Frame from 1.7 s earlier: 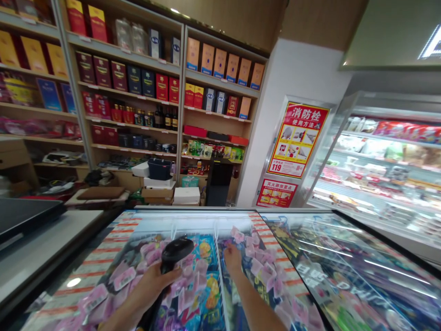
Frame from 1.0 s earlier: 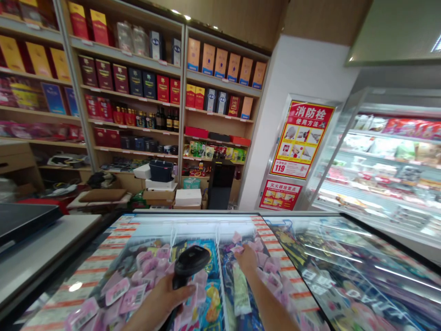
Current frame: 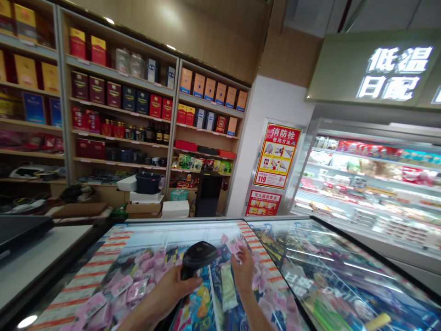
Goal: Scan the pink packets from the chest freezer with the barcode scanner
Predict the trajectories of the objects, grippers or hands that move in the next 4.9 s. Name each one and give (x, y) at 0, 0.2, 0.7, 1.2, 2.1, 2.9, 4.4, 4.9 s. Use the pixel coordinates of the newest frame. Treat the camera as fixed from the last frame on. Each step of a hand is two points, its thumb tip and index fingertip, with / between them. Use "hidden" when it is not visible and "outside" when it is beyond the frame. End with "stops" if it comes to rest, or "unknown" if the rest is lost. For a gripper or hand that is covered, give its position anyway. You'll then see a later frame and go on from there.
black handheld barcode scanner: (195, 262) (184, 260) (170, 267) (166, 263) (140, 282) (180, 261) (170, 267) (182, 257)
pink jelly packet: (234, 246) (223, 258) (197, 294) hidden hidden hidden hidden hidden
pink jelly packet: hidden hidden hidden (225, 239) (191, 262) (228, 256) outside outside
left hand: (204, 276)/(194, 282) (195, 273)/(185, 280) (181, 277)/(169, 291) (178, 271)/(167, 281) (151, 294)/(142, 297) (188, 275)/(179, 281) (179, 275)/(166, 288) (192, 270)/(181, 281)
right hand: (235, 255)/(239, 247) (224, 267)/(228, 258) (200, 294)/(199, 290) (225, 240)/(230, 237) (200, 267)/(188, 258) (231, 252)/(229, 255) (222, 274)/(223, 269) (236, 275)/(236, 267)

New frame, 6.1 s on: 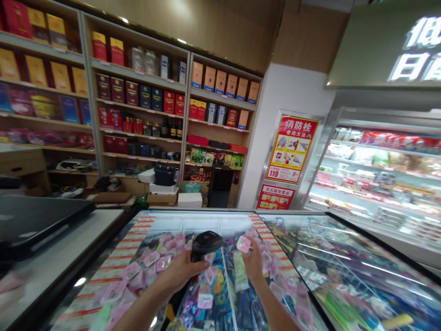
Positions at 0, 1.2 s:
black handheld barcode scanner: (203, 248) (182, 247)
left hand: (212, 262)/(204, 268) (191, 259)/(183, 264)

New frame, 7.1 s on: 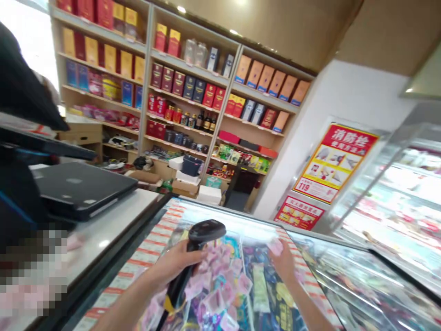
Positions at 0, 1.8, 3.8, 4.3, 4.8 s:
black handheld barcode scanner: (201, 238) (258, 265) (281, 266) (276, 271) (277, 273)
pink jelly packet: hidden hidden (274, 304) (282, 330) (282, 330)
left hand: (211, 256)/(207, 256) (274, 287)/(258, 286) (301, 284)/(283, 283) (293, 290)/(276, 288) (294, 299)/(275, 298)

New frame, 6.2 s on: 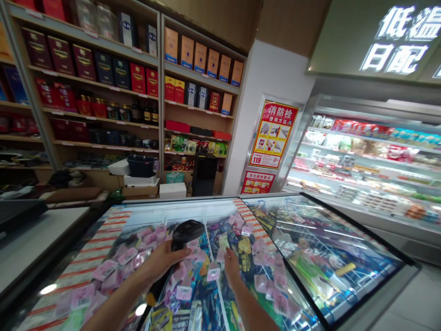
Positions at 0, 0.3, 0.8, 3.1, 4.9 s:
black handheld barcode scanner: (183, 237) (181, 238) (188, 233) (196, 215) (186, 230)
pink jelly packet: (214, 272) (204, 253) hidden hidden hidden
pink jelly packet: hidden hidden (239, 218) hidden (222, 232)
left hand: (193, 250)/(184, 255) (191, 249)/(181, 256) (198, 243)/(188, 250) (203, 226)/(197, 229) (194, 242)/(186, 248)
right hand: (222, 251)/(224, 248) (200, 255)/(204, 247) (238, 230)/(238, 222) unknown

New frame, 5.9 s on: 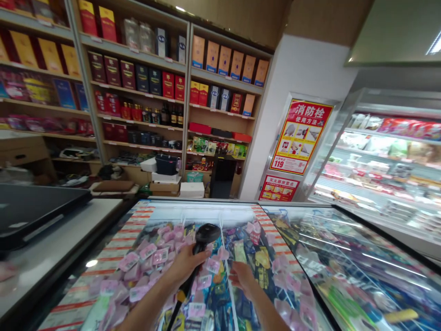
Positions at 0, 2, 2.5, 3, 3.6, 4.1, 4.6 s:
black handheld barcode scanner: (205, 239) hidden hidden (229, 308) (233, 317) (238, 318) (229, 320)
pink jelly packet: hidden hidden outside outside (270, 298) (258, 267) (249, 261)

